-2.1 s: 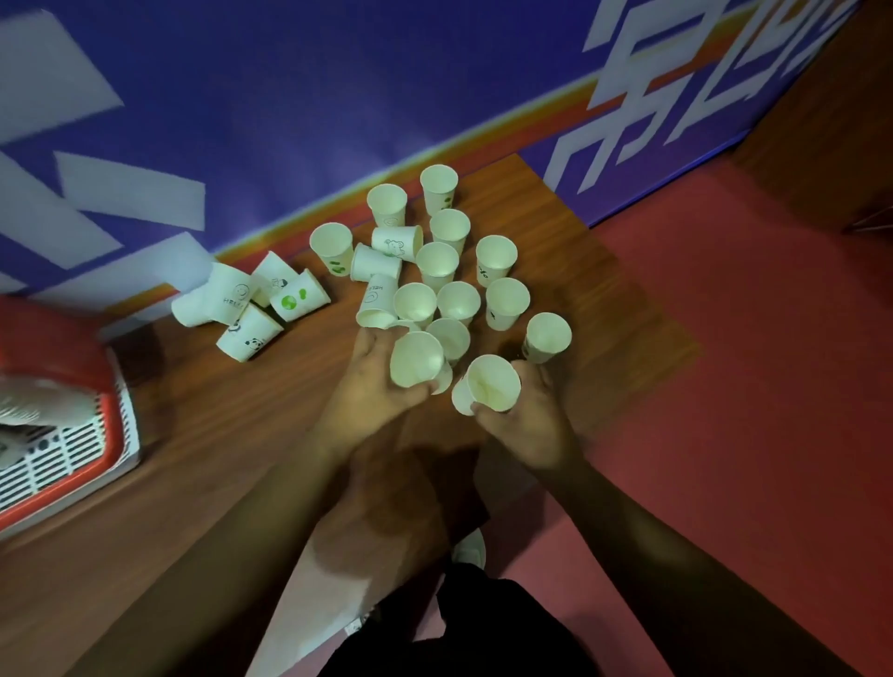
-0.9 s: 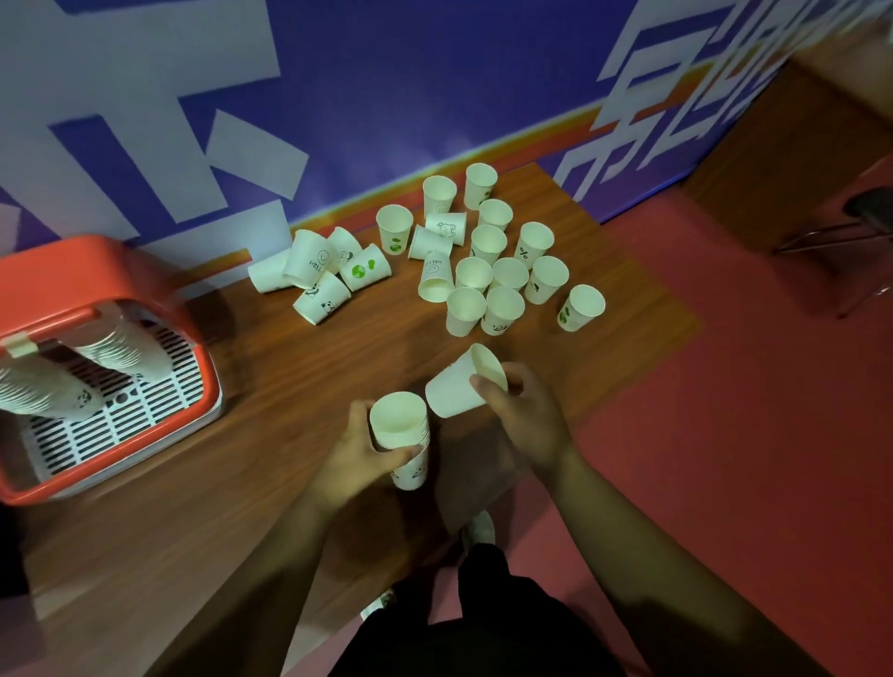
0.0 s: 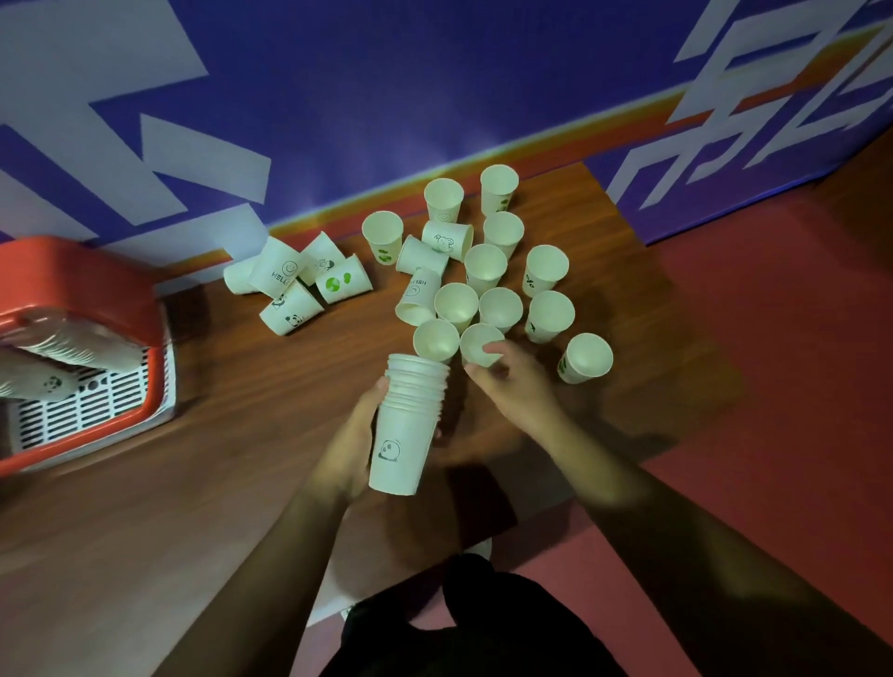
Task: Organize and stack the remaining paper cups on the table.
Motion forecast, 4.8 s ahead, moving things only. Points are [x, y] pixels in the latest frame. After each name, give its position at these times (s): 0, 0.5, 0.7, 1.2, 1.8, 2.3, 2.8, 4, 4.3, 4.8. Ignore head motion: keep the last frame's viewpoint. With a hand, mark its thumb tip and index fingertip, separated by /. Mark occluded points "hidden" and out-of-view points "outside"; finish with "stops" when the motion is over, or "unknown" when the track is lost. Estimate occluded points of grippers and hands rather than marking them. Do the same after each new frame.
stack of white paper cups: [406, 430] [409, 426] [411, 427] [413, 428] [440, 416] [463, 407] [451, 413] [354, 414] [361, 399] [380, 378]
paper cup with panda print: [481, 346] [483, 349] [485, 357] [460, 343] [457, 371] hidden hidden hidden hidden hidden
paper cup with green print: [585, 359] [585, 359] [585, 359] [585, 359] [585, 359] [579, 356] [511, 345] hidden hidden hidden
paper cup with percent sign: [435, 341] [435, 341] [435, 341] [435, 341] [435, 341] [435, 341] [435, 341] [414, 340] [398, 338] [393, 340]
left hand: [393, 382]/[430, 396] [413, 407]/[407, 393] [422, 408]/[410, 393] [421, 428]/[410, 397] [450, 414]/[439, 380] [471, 404]/[456, 376] [468, 418]/[446, 387] [373, 421]/[339, 399] [381, 410]/[352, 376] [392, 389]/[366, 362]
right hand: [467, 361]/[481, 348] [488, 385]/[490, 370] [495, 379]/[493, 374] [483, 340]/[492, 350] [466, 365]/[484, 333] [566, 378]/[600, 345] [534, 334]/[547, 313] [428, 329]/[433, 328] [405, 325]/[409, 327] [462, 314]/[468, 286]

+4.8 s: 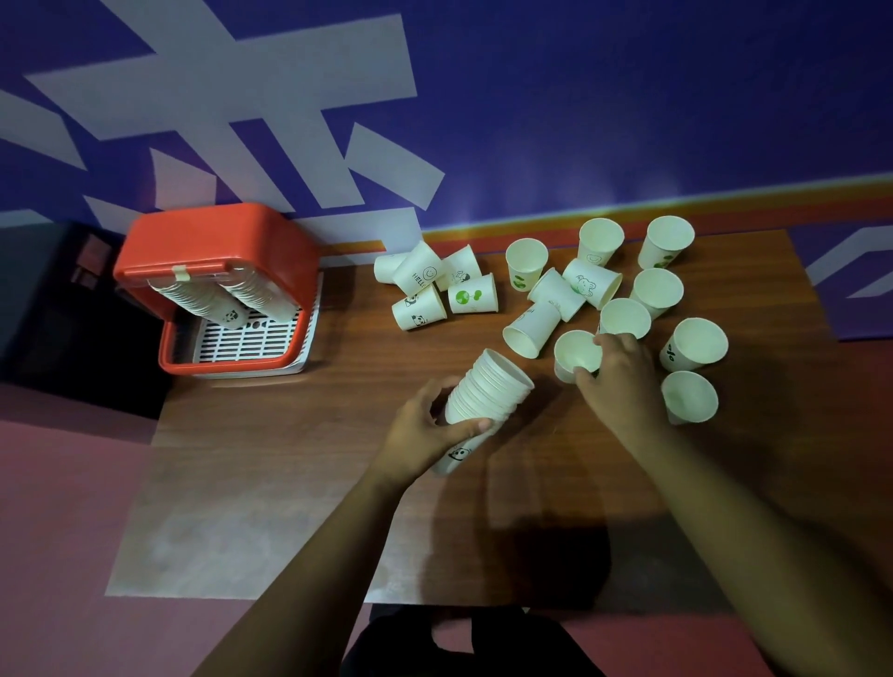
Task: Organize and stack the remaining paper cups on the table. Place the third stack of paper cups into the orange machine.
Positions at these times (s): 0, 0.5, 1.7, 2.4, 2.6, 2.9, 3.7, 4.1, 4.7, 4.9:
stack of white paper cups: [479, 410] [484, 407] [493, 406] [484, 405] [475, 414] [454, 417] [224, 362] [205, 331] [243, 335] [247, 329]
white paper cup: [576, 356] [575, 355] [529, 366] hidden hidden hidden hidden hidden hidden hidden
white paper cup with green mark: [632, 374] [632, 374] [632, 374] [582, 357] [534, 362] [466, 366] hidden hidden hidden hidden
left hand: [487, 426]/[470, 388] [497, 419]/[476, 382] [504, 421]/[490, 382] [494, 420]/[478, 385] [486, 431]/[474, 392] [452, 422]/[444, 391] [144, 386]/[158, 354] [117, 351]/[126, 318] [174, 353]/[168, 320] [180, 345]/[175, 315]
right hand: [582, 370]/[598, 342] [581, 373]/[592, 352] [527, 355]/[529, 347] [595, 364]/[602, 377] [558, 357]/[554, 355] [478, 372]/[468, 367] [126, 357]/[144, 318] [133, 346]/[145, 308] [192, 351]/[199, 316] [197, 344]/[212, 311]

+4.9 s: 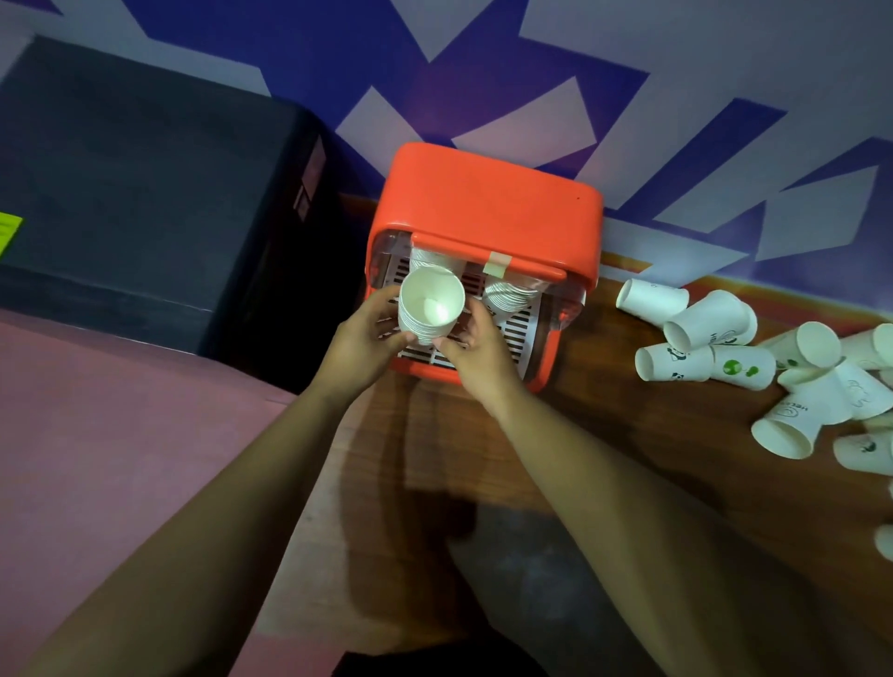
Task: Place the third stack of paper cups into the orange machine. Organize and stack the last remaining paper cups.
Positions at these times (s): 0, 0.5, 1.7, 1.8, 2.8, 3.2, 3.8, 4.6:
stack of white paper cups: [430, 307] [428, 306] [395, 316] stops
paper cup with faint line drawing: [790, 426] [790, 426] [785, 423] [786, 418] [756, 474] [773, 469] [756, 487] hidden
paper cup with green print: [823, 395] [823, 395] [823, 395] [823, 395] [823, 395] [823, 395] [823, 395] [770, 430]
paper cup with panda print: [673, 362] [673, 362] [681, 364] [676, 360] [681, 448] [740, 481] [760, 499] [760, 499]
paper cup with hello smiley: [705, 320] [705, 320] [705, 320] [705, 320] [705, 320] [705, 320] [696, 362] [806, 477]
left hand: [413, 337]/[408, 292] [407, 338]/[409, 289] [691, 403]/[668, 366] [693, 397]/[665, 358] [687, 482]/[712, 435] [761, 525]/[767, 466] [728, 401]/[690, 333] [851, 526]/[805, 451]
right hand: [434, 342]/[452, 299] [434, 341]/[446, 311] [812, 438]/[842, 422] [811, 430]/[852, 425] [824, 490]/[819, 454] [798, 489]/[810, 445] [734, 506]/[781, 444] [779, 456]/[808, 424]

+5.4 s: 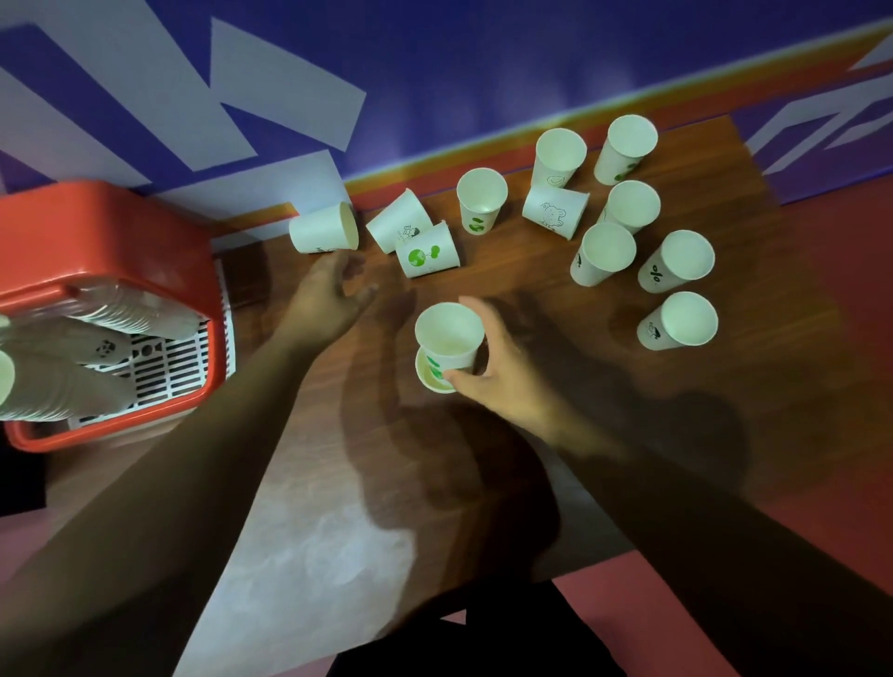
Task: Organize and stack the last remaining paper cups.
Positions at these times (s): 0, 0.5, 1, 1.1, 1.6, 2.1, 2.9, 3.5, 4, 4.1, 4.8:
paper cup with green print: [449, 339] [441, 373] [441, 373] [441, 373] hidden hidden hidden hidden hidden hidden hidden
paper cup with green print: [480, 200] [480, 200] [479, 198] [481, 199] [477, 222] [477, 313] [442, 388] [443, 392] [443, 392] [443, 392] hidden
paper cup with green print: [427, 251] [433, 250] [427, 270] [408, 268] [420, 323] [438, 365] hidden hidden hidden hidden hidden
paper cup with black drawing: [398, 221] [398, 221] [398, 221] [398, 221] [398, 221] [398, 221] [398, 221] [398, 221] [400, 234] [402, 247] [425, 391]
paper cup with smiley face: [322, 229] [322, 229] [322, 229] [322, 229] [322, 229] [322, 229] [322, 229] [330, 229] [335, 249] [329, 253] [329, 305]
left hand: [378, 283]/[363, 259] [444, 270]/[425, 225] [437, 276]/[410, 240] [419, 261]/[388, 226] [421, 349]/[397, 294] [436, 397]/[431, 336] [424, 407]/[430, 361] [330, 248]/[311, 203] [339, 267]/[309, 230] [340, 269]/[306, 239] [328, 328]/[303, 257]
right hand: [447, 380]/[463, 301] [482, 344]/[500, 283] [491, 217]/[493, 189] [489, 222]/[493, 204] [487, 236]/[495, 232] [474, 330]/[504, 240] [436, 426]/[440, 344] [414, 210]/[441, 198] [411, 231]/[415, 232] [416, 235]/[417, 234] [416, 424]/[439, 342]

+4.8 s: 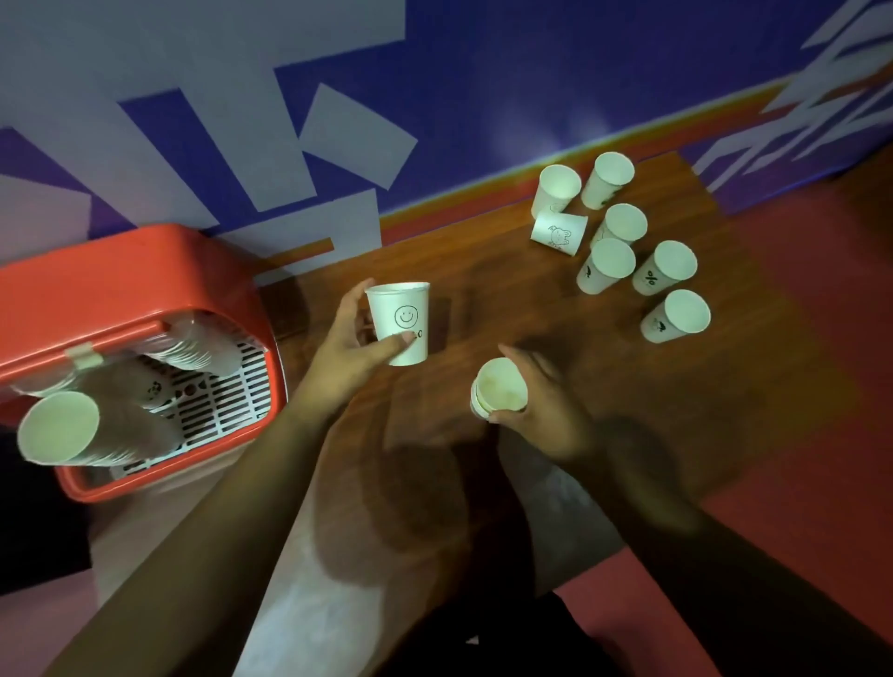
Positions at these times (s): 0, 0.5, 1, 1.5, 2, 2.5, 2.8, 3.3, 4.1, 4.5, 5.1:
paper cup with small black mark: [675, 315] [675, 315] [675, 315] [675, 315] [675, 315] [672, 320] [688, 326] [668, 316] [554, 367] [510, 388] [506, 405]
paper cup with small black mark: [606, 265] [606, 265] [606, 265] [606, 265] [606, 265] [609, 263] [612, 268] [544, 300] [497, 399] hidden hidden
paper cup with black drawing: [498, 388] [499, 411] hidden hidden hidden hidden hidden hidden hidden hidden hidden
paper cup with smiley face: [400, 321] [509, 357] [505, 380] [494, 387] [494, 387] [494, 387] [494, 387] [494, 387] hidden hidden hidden
left hand: [418, 337]/[379, 279] [510, 390]/[496, 318] [503, 407]/[489, 354] [480, 379]/[466, 345] [624, 306]/[597, 277] [648, 276]/[608, 224] [637, 286]/[616, 245] [586, 315]/[534, 277] [492, 397]/[465, 348] [494, 409]/[485, 363] [495, 352]/[483, 328]
right hand: [488, 420]/[499, 345] [536, 340]/[519, 333] [523, 398]/[529, 365] [581, 398]/[584, 374] [681, 314]/[720, 279] [670, 336]/[685, 293] [683, 336]/[703, 301] [664, 328]/[683, 286] [550, 388]/[555, 304] [515, 421]/[507, 332] [591, 335]/[584, 304]

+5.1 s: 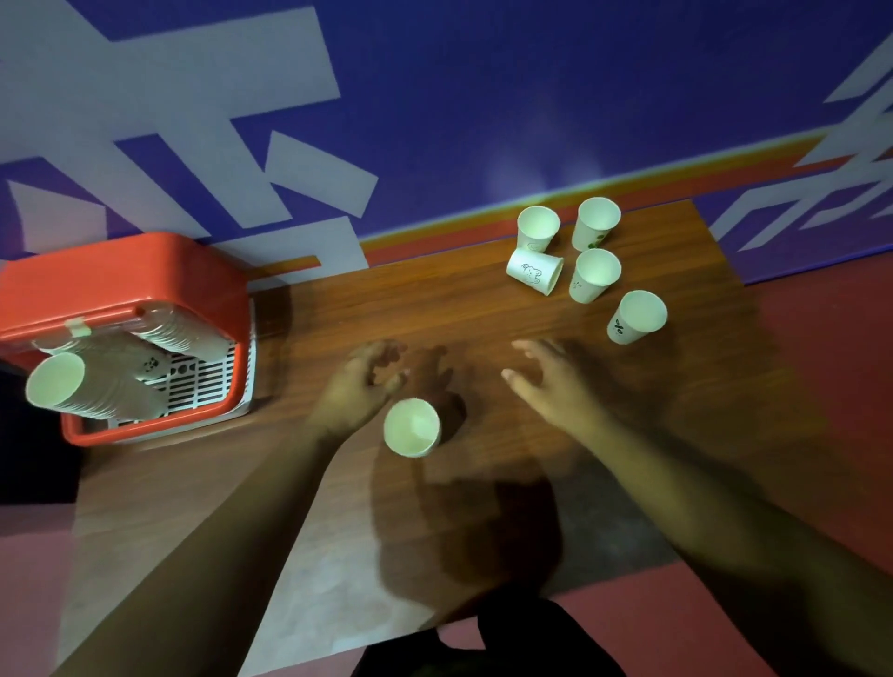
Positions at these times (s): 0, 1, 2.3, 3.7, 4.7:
paper cup with percent sign: [636, 317] [614, 327] [413, 425] hidden hidden
paper cup with black lettering: [594, 275] [594, 275] [594, 275] [594, 275] [561, 272]
paper cup with bear drawing: [534, 269] [528, 290] [314, 383] [498, 332] hidden
paper cup with panda print: hidden hidden hidden [498, 409] [516, 370]
left hand: [407, 374]/[406, 351] [524, 304]/[538, 277] [299, 390]/[294, 377] [516, 378]/[487, 342] [546, 347]/[523, 306]
right hand: [504, 372]/[510, 342] [607, 341]/[628, 308] [395, 455]/[420, 378] [533, 329]/[514, 358] [597, 259]/[592, 259]

